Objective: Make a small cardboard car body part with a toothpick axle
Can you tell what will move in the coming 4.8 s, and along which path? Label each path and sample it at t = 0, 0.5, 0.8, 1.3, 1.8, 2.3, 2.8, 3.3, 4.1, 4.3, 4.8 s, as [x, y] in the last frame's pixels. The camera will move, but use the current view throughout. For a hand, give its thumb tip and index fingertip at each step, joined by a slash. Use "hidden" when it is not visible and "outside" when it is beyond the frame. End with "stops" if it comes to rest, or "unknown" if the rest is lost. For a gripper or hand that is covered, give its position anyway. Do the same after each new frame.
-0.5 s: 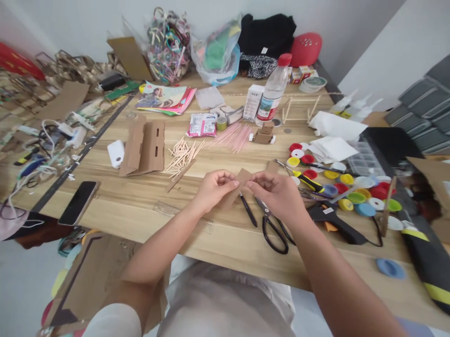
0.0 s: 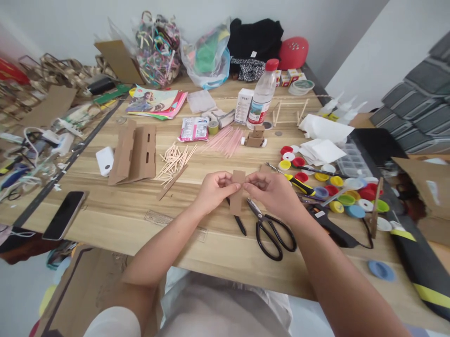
brown cardboard strip: [237, 193] [235, 190] [237, 190] [238, 189] [242, 188] [240, 188] [238, 189] [236, 190] [233, 200] stops
left hand: [248, 188]/[237, 185] [245, 184]/[226, 188] [245, 184]/[231, 186] [240, 181]/[240, 180] [244, 188]/[244, 184] [241, 189]/[238, 190] [241, 195]/[236, 196] [241, 197]/[233, 197] [238, 200]/[233, 188] [240, 199]/[232, 187] [244, 193]/[234, 193]
right hand: [243, 185]/[245, 188] [235, 183]/[241, 185] [239, 182]/[243, 185] [241, 183]/[242, 188] [244, 184]/[243, 188] [242, 190]/[238, 195] [237, 191]/[233, 196] [235, 191]/[231, 196] [228, 189]/[235, 199] [229, 188]/[235, 198] [232, 183]/[240, 193]

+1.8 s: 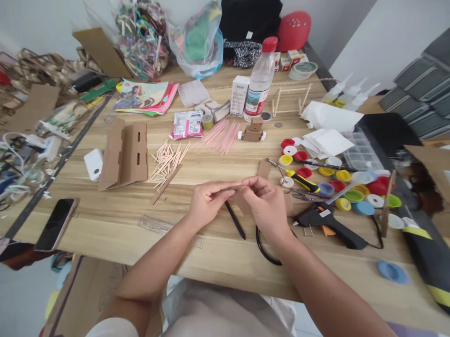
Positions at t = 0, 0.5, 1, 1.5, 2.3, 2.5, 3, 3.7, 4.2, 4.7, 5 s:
brown cardboard strip: [238, 193] [234, 193] [233, 194] [231, 195] [229, 205] [229, 208] [231, 205] [230, 206] [227, 206] [233, 189] [234, 187]
left hand: [241, 191]/[240, 185] [237, 193]/[235, 192] [237, 200]/[232, 198] [236, 202]/[230, 199] [235, 202]/[229, 189] [238, 202]/[229, 188] [240, 195]/[231, 194] [240, 192]/[231, 197] [240, 191]/[228, 196] [240, 194]/[231, 190] [234, 192]/[228, 185]
right hand: [240, 186]/[240, 190] [238, 192]/[234, 198] [233, 193]/[229, 199] [230, 194]/[226, 199] [222, 194]/[231, 202] [223, 192]/[232, 200] [227, 185]/[237, 194] [229, 187]/[236, 196] [226, 191]/[233, 201] [235, 181]/[236, 178] [237, 185]/[239, 181]

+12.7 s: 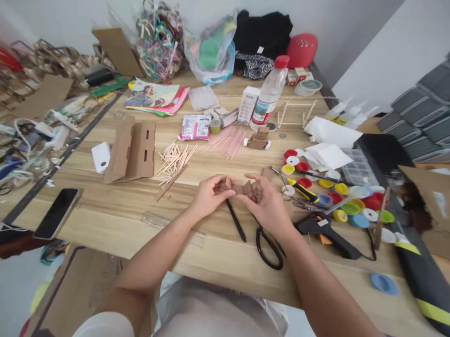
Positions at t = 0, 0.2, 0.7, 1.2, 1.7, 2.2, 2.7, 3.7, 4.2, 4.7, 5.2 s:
brown cardboard strip: [240, 188] [237, 182] [232, 178] [233, 179] [232, 179] [241, 182] [234, 186] [231, 192] [233, 198] [233, 192] [231, 200]
left hand: [237, 191]/[233, 185] [230, 188]/[233, 173] [226, 186]/[232, 173] [227, 184]/[226, 171] [227, 183]/[221, 176] [234, 194]/[232, 180] [239, 186]/[231, 186] [235, 184]/[227, 185] [235, 187]/[227, 185] [232, 179]/[232, 184] [234, 186]/[228, 190]
right hand: [237, 192]/[238, 181] [234, 187]/[234, 182] [230, 187]/[226, 177] [230, 184]/[233, 177] [237, 180]/[240, 171] [244, 175]/[252, 164] [232, 185]/[242, 177] [232, 188]/[238, 185] [234, 188]/[235, 184] [239, 189]/[234, 190] [231, 186]/[232, 192]

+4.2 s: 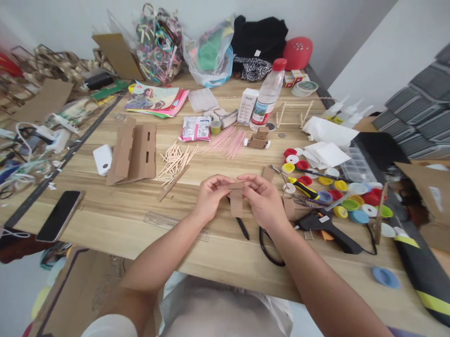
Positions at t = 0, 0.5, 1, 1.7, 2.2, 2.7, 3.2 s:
brown cardboard strip: [236, 197] [236, 191] [235, 199] [235, 200] [236, 199] [233, 192] [227, 185]
left hand: [237, 187]/[229, 184] [235, 178]/[234, 183] [238, 185]/[231, 189] [242, 188]/[232, 190] [243, 186]/[231, 189] [237, 179]/[226, 186] [226, 172]/[224, 179]
right hand: [237, 187]/[237, 183] [242, 188]/[237, 189] [234, 185]/[235, 191] [230, 187]/[237, 193] [230, 188]/[236, 190] [234, 189]/[230, 182] [236, 194]/[222, 202]

